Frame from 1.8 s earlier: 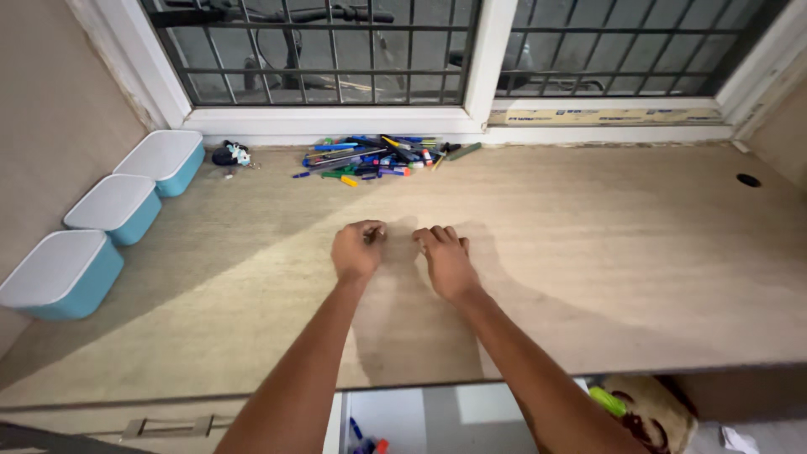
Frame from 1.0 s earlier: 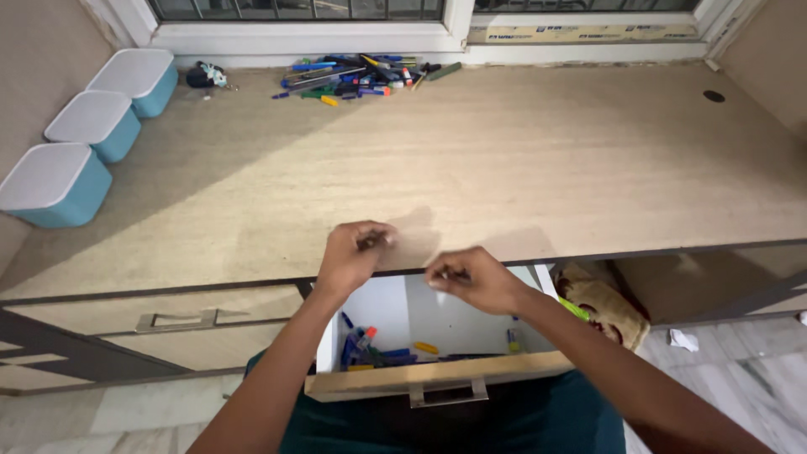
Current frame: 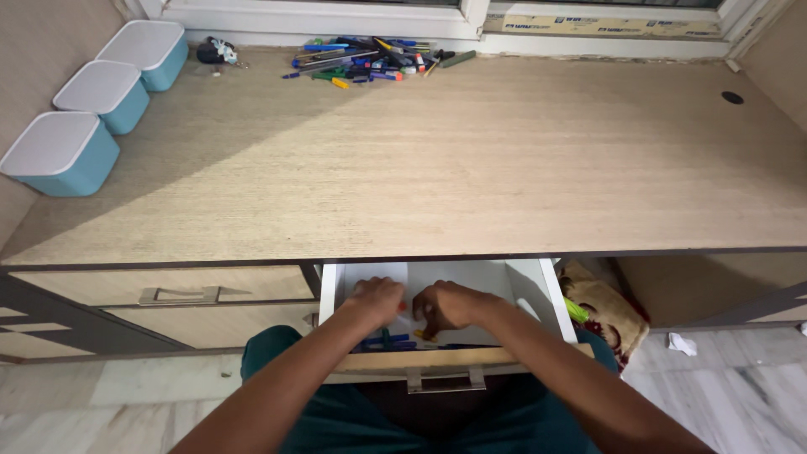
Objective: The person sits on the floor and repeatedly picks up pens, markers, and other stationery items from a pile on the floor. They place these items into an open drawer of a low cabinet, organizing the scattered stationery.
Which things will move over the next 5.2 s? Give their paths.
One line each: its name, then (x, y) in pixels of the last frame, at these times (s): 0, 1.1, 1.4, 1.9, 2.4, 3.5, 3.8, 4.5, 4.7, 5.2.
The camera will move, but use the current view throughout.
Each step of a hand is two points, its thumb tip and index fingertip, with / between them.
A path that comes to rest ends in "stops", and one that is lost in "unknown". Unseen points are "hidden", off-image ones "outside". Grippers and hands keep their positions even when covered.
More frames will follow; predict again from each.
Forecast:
white glue stick with orange cap: (402, 306) (420, 293) (429, 257) (401, 174) (369, 125) (355, 91) stops
yellow pen cap: (422, 334) (434, 312) (441, 272) (429, 187) (427, 135) (411, 86) stops
left hand: (393, 311)/(391, 307) (412, 300)/(416, 301) (422, 260)/(426, 266) (396, 180)/(395, 171) (366, 131)/(363, 123) (354, 89)/(346, 83) (352, 91)/(345, 80) (350, 117)/(354, 113) (352, 144)/(357, 140) (378, 206)/(379, 202)
right hand: (426, 343)/(420, 322) (440, 319)/(438, 311) (451, 273)/(439, 268) (441, 192)/(435, 183) (432, 147)/(433, 134) (411, 84)/(416, 79) (414, 84)/(410, 83) (425, 129)/(418, 117) (428, 152)/(420, 139) (456, 221)/(434, 201)

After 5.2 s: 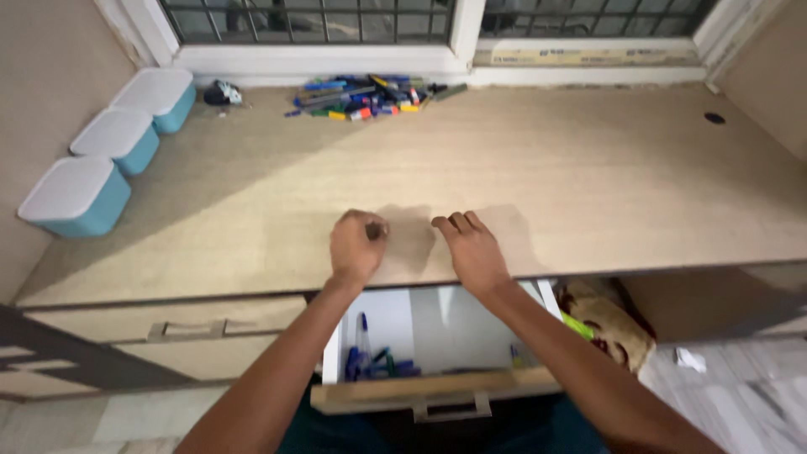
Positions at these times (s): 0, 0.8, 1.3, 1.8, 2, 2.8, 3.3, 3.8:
clear pen with blue cap: (364, 332) hidden hidden (408, 364) (410, 361) (414, 341) (416, 328) (421, 314)
green pen cap: (388, 363) (388, 363) (388, 363) (388, 363) (388, 363) (404, 355) (413, 350) (423, 306)
left hand: (383, 229)/(383, 225) (382, 311)/(383, 302) (403, 328)/(402, 297) (416, 335)/(408, 315) (418, 349)/(411, 333) (400, 361)/(405, 350) (405, 345)/(410, 335) (432, 326)/(433, 335)
right hand: (459, 242)/(437, 223) (467, 317)/(457, 306) (492, 307)/(484, 289) (463, 336)/(456, 334) (432, 367)/(431, 356) (423, 374)/(423, 372) (433, 364)/(430, 357) (439, 317)/(434, 315)

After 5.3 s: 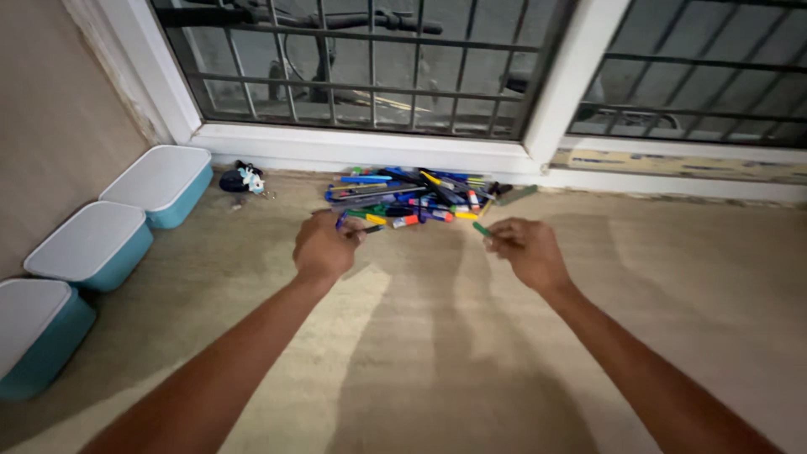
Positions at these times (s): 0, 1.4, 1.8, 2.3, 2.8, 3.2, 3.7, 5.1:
clear pen with blue cap: (343, 223) (383, 174) (443, 174) (455, 171) hidden hidden hidden hidden
left hand: (361, 234)/(358, 231) (363, 136)/(393, 133) (400, 188)/(373, 172) (409, 216)/(394, 198) (430, 219)/(425, 202) (463, 295)/(476, 281) outside outside
right hand: (494, 242)/(491, 234) (411, 197)/(405, 190) (469, 181)/(468, 177) (478, 176)/(475, 167) (471, 209)/(465, 207) (492, 305)/(481, 300) outside outside

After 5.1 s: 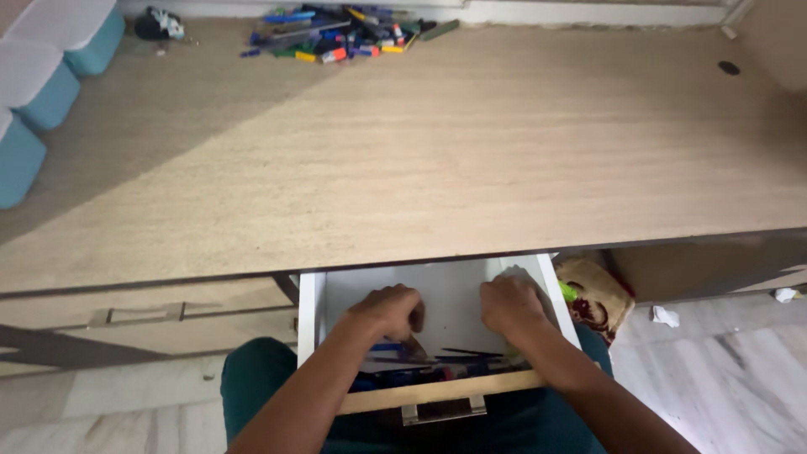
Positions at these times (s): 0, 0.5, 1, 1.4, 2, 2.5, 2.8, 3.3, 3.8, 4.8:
thin black paintbrush with pale tip: (462, 357) (462, 357) (450, 354) (441, 353) (431, 326) (424, 326) (419, 305) (406, 203) (344, 80) outside
thin dark blue paintbrush: (472, 352) hidden hidden hidden (467, 341) (454, 335) (447, 305) (430, 205) (426, 100) outside
left hand: (418, 362)/(411, 334) (408, 347)/(423, 341) (413, 350)/(427, 336) (414, 344)/(425, 331) (402, 321)/(411, 321) (407, 318)/(404, 324) (390, 307)/(387, 313) (382, 235)/(383, 241) (332, 132)/(329, 127) (303, 27)/(302, 32)
right hand: (492, 305)/(495, 303) (470, 342)/(464, 339) (467, 353)/(464, 352) (461, 356)/(464, 345) (446, 341)/(457, 333) (448, 314)/(445, 312) (469, 286)/(461, 283) (478, 208)/(468, 202) (467, 122)/(462, 116) (404, 11)/(408, 13)

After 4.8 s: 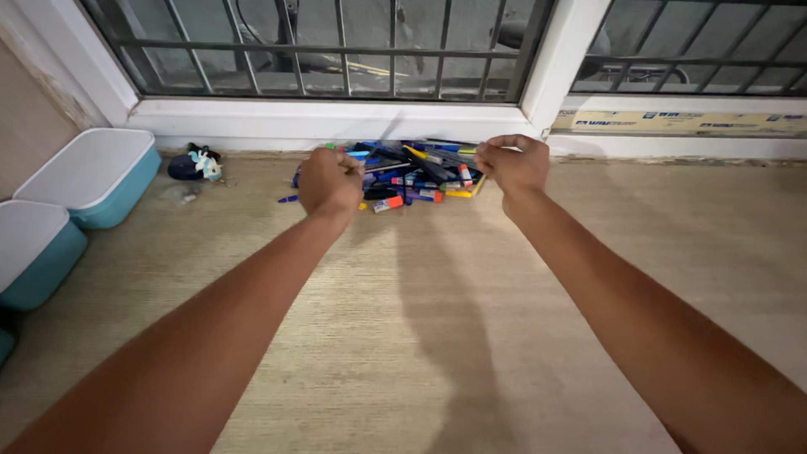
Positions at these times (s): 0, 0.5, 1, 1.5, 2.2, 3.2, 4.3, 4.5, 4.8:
thin dark blue paintbrush: (454, 143) (422, 208) stops
left hand: (359, 165)/(356, 170) (356, 166)/(363, 167) (428, 218)/(427, 215) (514, 361)/(525, 363) outside outside outside outside outside
right hand: (482, 146)/(487, 148) (483, 141)/(476, 121) (477, 201)/(471, 192) (564, 371)/(541, 361) outside outside outside outside outside

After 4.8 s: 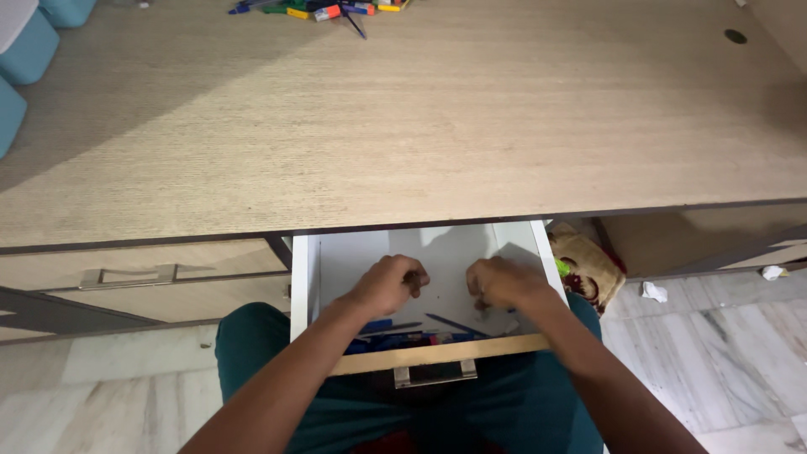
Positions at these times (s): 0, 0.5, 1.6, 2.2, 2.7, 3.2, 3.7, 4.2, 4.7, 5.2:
small purple pen cap: hidden (429, 265) (347, 53) (340, 25) (349, 28) (339, 25) (339, 25) (339, 25) hidden hidden
small tube with yellow cap: hidden (450, 259) (367, 58) (365, 23) (367, 21) (360, 18) (360, 18) (360, 18) hidden hidden
left hand: (417, 284)/(424, 282) (410, 269)/(434, 248) (332, 46)/(330, 34) (330, 15)/(317, 19) (339, 17)/(323, 26) (341, 33)/(325, 38) (360, 109)/(342, 108) (388, 202)/(368, 209) (421, 294)/(409, 282) (400, 312)/(403, 296)
right hand: (481, 310)/(480, 295) (459, 268)/(446, 252) (375, 57)/(373, 49) (363, 22)/(378, 18) (360, 22)/(379, 23) (377, 49)/(388, 42) (391, 125)/(398, 123) (443, 299)/(439, 294) (441, 253)/(435, 243) (434, 301)/(434, 290)

